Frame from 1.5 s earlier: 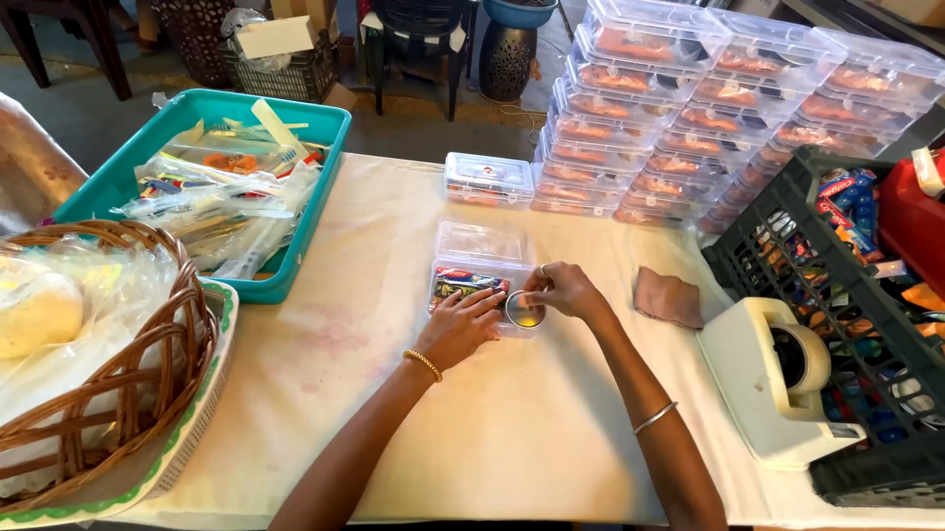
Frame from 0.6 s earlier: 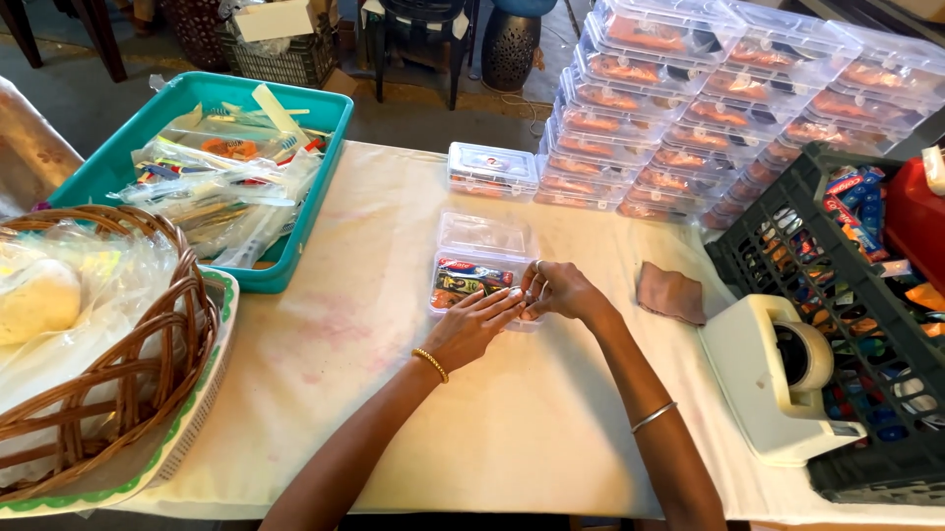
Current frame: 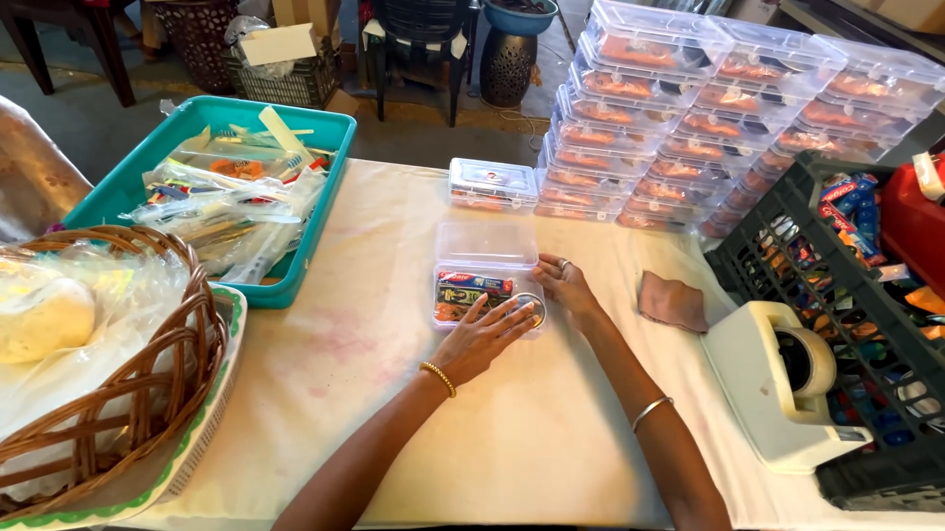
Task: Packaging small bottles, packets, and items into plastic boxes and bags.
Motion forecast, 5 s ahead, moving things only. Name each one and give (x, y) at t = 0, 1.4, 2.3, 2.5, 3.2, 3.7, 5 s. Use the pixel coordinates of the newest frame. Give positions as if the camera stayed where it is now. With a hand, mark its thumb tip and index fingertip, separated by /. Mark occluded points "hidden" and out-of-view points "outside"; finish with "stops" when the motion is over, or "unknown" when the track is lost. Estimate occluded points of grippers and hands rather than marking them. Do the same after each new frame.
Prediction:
clear plastic box with hinged lid: (487, 292) (484, 287) (478, 289) (482, 280) (476, 167) (498, 173) (513, 170)
small round cup with silver lid: (527, 310) (510, 293) (510, 293) (515, 293) (508, 169) (529, 183) (544, 176)
left hand: (502, 339)/(535, 315) (452, 275)/(445, 254) (448, 290)/(424, 272) (454, 288)/(426, 254) (451, 167)/(430, 157) (468, 171)/(449, 159) (504, 261)/(480, 232)
right hand: (537, 267)/(540, 257) (538, 278)/(518, 272) (527, 309)/(519, 275) (533, 304)/(527, 267) (535, 294)/(531, 287) (528, 305)/(525, 301) (665, 236)/(688, 222)

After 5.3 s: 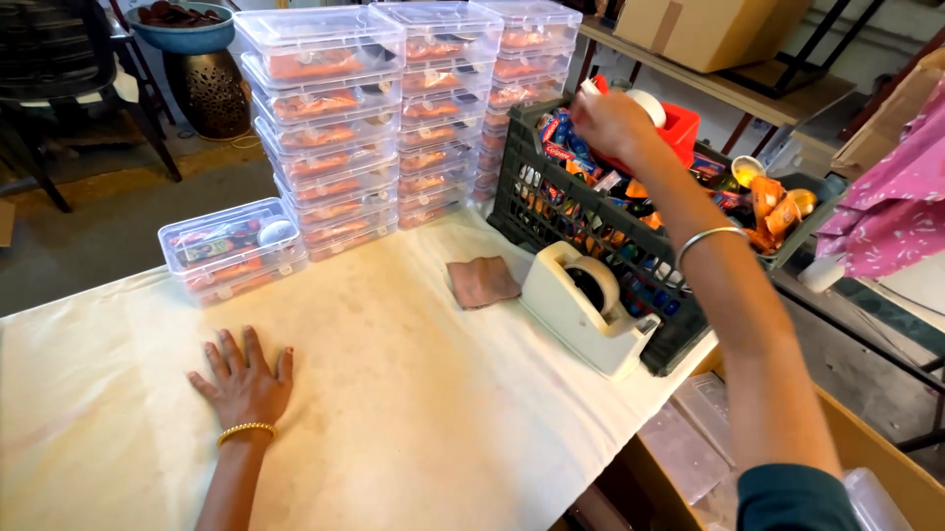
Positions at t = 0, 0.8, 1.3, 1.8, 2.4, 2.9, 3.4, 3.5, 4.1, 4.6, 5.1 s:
small blue toothpaste carton: hidden hidden (428, 320) (435, 344) stops
small dark green bottle: hidden hidden (450, 310) (416, 376) stops
small orange packet: hidden hidden hidden hidden hidden hidden (593, 138) (578, 139) (549, 126) (552, 132) (615, 142)
right hand: (577, 128)/(585, 119) (609, 196)/(613, 167) (456, 345)/(454, 324) (608, 153)/(606, 148) (633, 205)/(614, 198) (620, 239)/(609, 217) (612, 154)/(619, 119) (593, 148)/(589, 110) (536, 129)/(536, 127) (549, 138)/(548, 139) (745, 162)/(748, 150)

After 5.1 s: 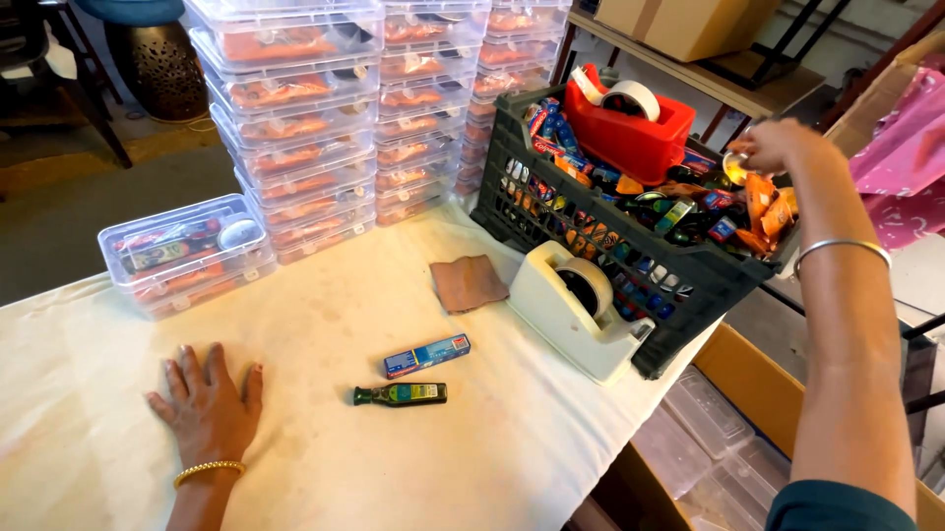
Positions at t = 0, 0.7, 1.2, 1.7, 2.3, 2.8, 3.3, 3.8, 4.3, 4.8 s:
small orange packet: (617, 144) (703, 160) (614, 257) outside outside stops
small round dark cup with foil rim: (737, 167) hidden hidden (304, 377) (261, 421) (296, 398) hidden hidden hidden (282, 401)
pinkish-brown cloth piece: (468, 283) (468, 283) (468, 283) (468, 283) (453, 294) (373, 283) outside outside outside (238, 495)
left hand: (258, 372)/(215, 347) (259, 355)/(223, 335) (268, 332)/(271, 323) (293, 342)/(315, 322) (286, 429)/(245, 397) (328, 415)/(305, 378) (276, 400)/(272, 373) (275, 392)/(293, 383) (282, 402)/(287, 374) (285, 400)/(287, 372)
right hand: (741, 166)/(743, 154) (689, 193)/(705, 153) (495, 193)/(497, 176) (327, 400)/(314, 346) (453, 313)/(455, 277) (395, 277)/(403, 272) (261, 483)/(233, 443) (274, 461)/(243, 415) (266, 496)/(229, 452) (286, 440)/(272, 369)

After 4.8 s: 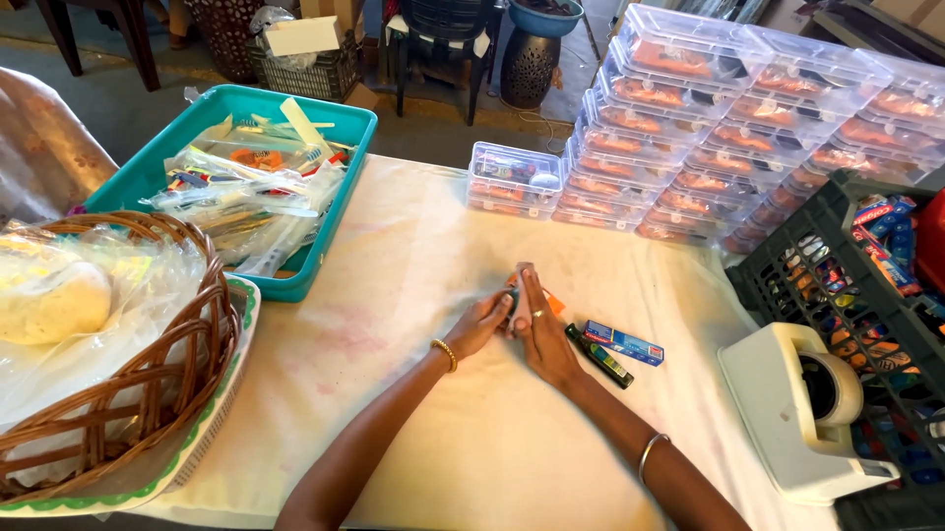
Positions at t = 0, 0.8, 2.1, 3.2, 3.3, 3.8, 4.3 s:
left hand: (511, 306)/(520, 290) (501, 294)/(512, 284) (500, 294)/(509, 277) (498, 291)/(506, 279) (504, 299)/(511, 284) (511, 307)/(518, 296) (504, 299)/(499, 279)
right hand: (519, 317)/(532, 270) (526, 308)/(525, 276) (523, 315)/(522, 302) (517, 317)/(522, 306) (527, 316)/(529, 304) (535, 305)/(541, 296) (542, 301)/(544, 301)

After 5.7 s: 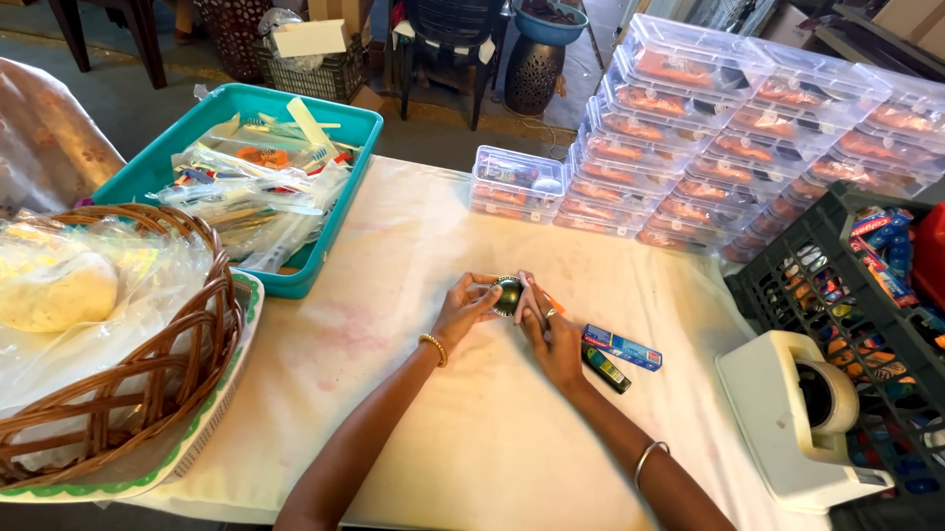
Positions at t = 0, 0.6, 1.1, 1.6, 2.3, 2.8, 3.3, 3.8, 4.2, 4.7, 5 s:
small round dark cup with foil rim: (508, 296) (503, 298) (495, 296) (499, 303) (488, 281) (486, 283) (486, 283) (491, 300) (518, 304) stops
pinkish-brown cloth piece: (526, 299) (519, 300) (515, 304) (514, 302) (505, 311) (505, 313) (498, 316) (503, 304) (528, 307) (523, 308) (512, 304)
left hand: (493, 287)/(495, 280) (495, 295)/(499, 276) (499, 308)/(488, 261) (503, 315)/(501, 283) (491, 286)/(493, 263) (490, 287)/(491, 268) (487, 285)/(483, 266) (491, 297)/(500, 277) (508, 321)/(522, 287) (510, 311)/(515, 283) (507, 305)/(515, 287)
right hand: (528, 312)/(536, 281) (526, 316)/(530, 281) (520, 320)/(527, 282) (522, 320)/(525, 281) (519, 331)/(510, 291) (516, 335)/(509, 295) (511, 335)/(503, 296) (504, 332)/(494, 299) (534, 306)/(534, 277) (528, 312)/(538, 275) (513, 324)/(512, 290)

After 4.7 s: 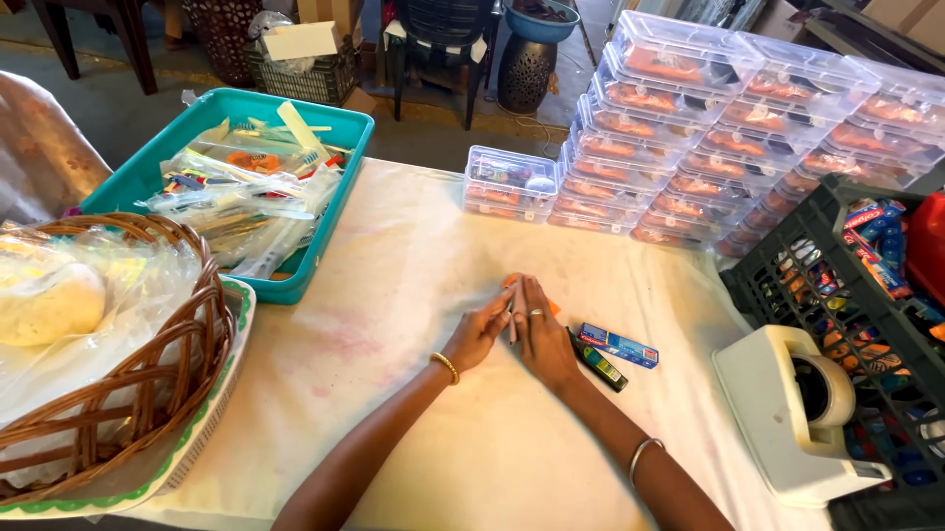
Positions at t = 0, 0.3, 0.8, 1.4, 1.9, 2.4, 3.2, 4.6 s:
left hand: (504, 314)/(508, 286) (500, 307)/(509, 289) (512, 325)/(519, 291) (503, 329)/(523, 302) (503, 309)/(509, 293) (505, 318)/(515, 297) (505, 320)/(515, 299) (508, 326)/(509, 293)
right hand: (520, 314)/(530, 277) (505, 326)/(504, 292) (531, 309)/(532, 282) (533, 306)/(525, 284) (524, 320)/(543, 295) (524, 312)/(521, 299) (525, 317)/(531, 306) (510, 319)/(514, 278)

